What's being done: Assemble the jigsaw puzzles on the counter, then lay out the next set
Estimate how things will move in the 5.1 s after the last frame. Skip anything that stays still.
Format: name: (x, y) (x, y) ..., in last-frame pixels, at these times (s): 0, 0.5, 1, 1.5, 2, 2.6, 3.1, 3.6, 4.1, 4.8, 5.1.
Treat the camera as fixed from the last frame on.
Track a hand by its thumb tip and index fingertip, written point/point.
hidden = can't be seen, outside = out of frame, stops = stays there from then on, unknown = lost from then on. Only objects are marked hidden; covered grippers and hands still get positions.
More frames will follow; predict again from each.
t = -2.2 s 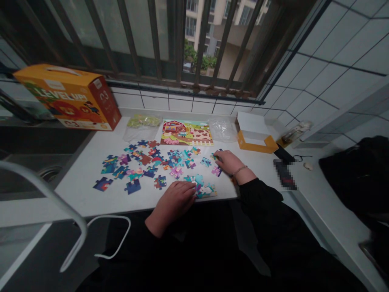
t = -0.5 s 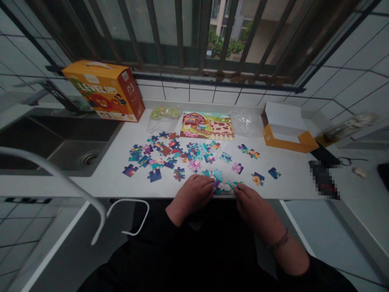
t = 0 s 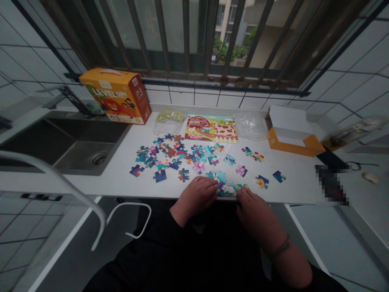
purple and green puzzle piece: (247, 151) (247, 151) (247, 151) (248, 149) (237, 172) (244, 175) (242, 174) (241, 176) stops
pink and lilac puzzle piece: (241, 170) (241, 170) (241, 170) (241, 170) (243, 176) (248, 155) stops
left hand: (216, 194)/(221, 189) (215, 192)/(220, 188) (210, 190)/(213, 187) (224, 201)/(230, 192) (224, 200)/(230, 192) (223, 200)/(230, 192) (223, 199)/(230, 192) (223, 199)/(230, 192) (222, 199)/(230, 192) (223, 201)/(229, 192) (224, 201)/(228, 194)
right hand: (242, 205)/(235, 195) (243, 198)/(238, 198) (244, 185)/(244, 191) (252, 154)/(242, 148) (236, 165)/(236, 168) (242, 180)/(238, 177) (243, 182)/(237, 172) (245, 183)/(237, 174) (250, 173)/(247, 170) (211, 160)/(218, 157) (216, 164)/(216, 158)

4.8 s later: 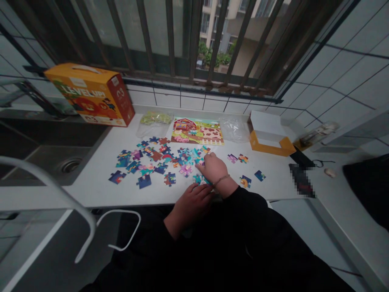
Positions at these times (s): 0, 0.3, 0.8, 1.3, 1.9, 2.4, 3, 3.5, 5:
teal puzzle piece: (197, 152) (197, 152) (197, 152) (215, 156) (225, 170) (210, 167) (214, 174) (219, 179) (213, 180)
right hand: (198, 164)/(204, 160) (202, 168)/(202, 161) (194, 157)/(199, 153) (218, 162)/(217, 155) (230, 177)/(226, 169) (214, 174)/(211, 165) (218, 181)/(216, 173) (224, 187)/(221, 179) (220, 184)/(219, 182)

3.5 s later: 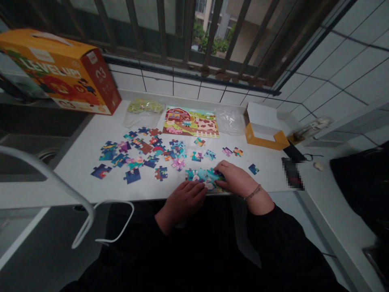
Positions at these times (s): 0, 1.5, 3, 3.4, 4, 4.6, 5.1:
dark purple puzzle piece: (124, 147) (124, 147) (120, 147) (119, 141) (213, 172) (220, 155) (219, 164)
light blue puzzle piece: (210, 154) (210, 154) (210, 154) (210, 154) (210, 154) (227, 151) (227, 150)
left hand: (202, 198)/(208, 191) (205, 202)/(209, 184) (125, 155)/(120, 149) (123, 145)/(121, 141) (204, 175)/(205, 163) (201, 177)/(204, 168) (212, 195)/(218, 187)
right hand: (217, 181)/(214, 174) (214, 179)/(213, 176) (214, 184)/(211, 172) (222, 177)/(219, 167) (212, 171)/(214, 173) (219, 156)/(221, 153) (222, 164)/(215, 157)

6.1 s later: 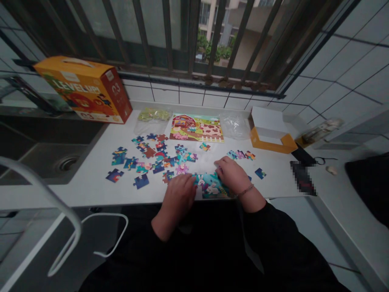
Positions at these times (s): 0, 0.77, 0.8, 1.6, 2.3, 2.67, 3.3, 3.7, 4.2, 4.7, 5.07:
bright pink puzzle piece: (182, 170) (182, 173) (182, 172) (214, 182) (219, 185) (223, 182) stops
teal and peach puzzle piece: (143, 167) (143, 167) (143, 167) (143, 168) (205, 176) (216, 170) stops
left hand: (195, 186)/(197, 180) (165, 178)/(168, 170) (159, 176)/(162, 166) (144, 171)/(140, 166) (201, 177)/(192, 173) (211, 180)/(207, 176) (213, 188)/(212, 190) (213, 188)/(213, 189) (213, 191)/(215, 188) (216, 191)/(217, 179) (216, 191)/(217, 178)
right hand: (217, 169)/(214, 166) (186, 176)/(185, 168) (186, 176)/(185, 169) (214, 181)/(218, 183) (204, 185)/(205, 174) (220, 177)/(219, 170) (213, 170)/(220, 171) (221, 167)/(220, 166) (217, 172)/(214, 170) (218, 172)/(216, 171) (221, 175)/(219, 176)

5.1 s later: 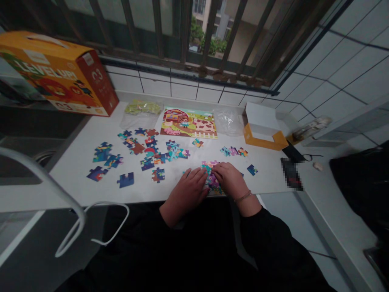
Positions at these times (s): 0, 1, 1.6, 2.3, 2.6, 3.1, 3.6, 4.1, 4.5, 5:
bright pink puzzle piece: (212, 180) (212, 180) (213, 181) (214, 182) (216, 178) (220, 167) (206, 158) (208, 160) (206, 159) (201, 161)
left hand: (208, 189)/(209, 175) (209, 189)/(210, 177) (209, 190)/(210, 178) (205, 188)/(209, 179) (206, 188)/(209, 180) (207, 188)/(209, 180) (208, 188)/(209, 180) (208, 188)/(209, 180) (205, 189)/(208, 181) (199, 190)/(202, 181)
right hand: (213, 172)/(211, 173) (212, 176)/(209, 173) (212, 176)/(209, 175) (215, 189)/(209, 176) (216, 184)/(216, 179) (219, 173)/(221, 167) (204, 157)/(206, 153) (204, 159)/(206, 155) (212, 158)/(212, 160) (235, 153)/(232, 147)

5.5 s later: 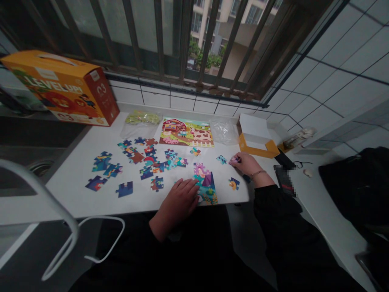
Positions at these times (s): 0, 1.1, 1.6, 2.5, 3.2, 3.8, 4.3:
pink and lilac puzzle piece: (234, 161) (213, 164) (208, 165) (207, 167) stops
turquoise and pink puzzle piece: (182, 162) (182, 162) (182, 162) (182, 162) (182, 162) (185, 163) (216, 178)
left hand: (197, 198)/(199, 189) (197, 198)/(200, 190) (198, 198)/(201, 190) (198, 198)/(201, 190) (198, 198)/(201, 191) (200, 206)/(196, 203) (196, 207)/(198, 201)
right hand: (231, 162)/(234, 161) (213, 163)/(214, 157) (209, 166)/(211, 162) (207, 168)/(207, 164) (206, 165)/(206, 164) (185, 169)/(182, 158) (215, 183)/(213, 173)

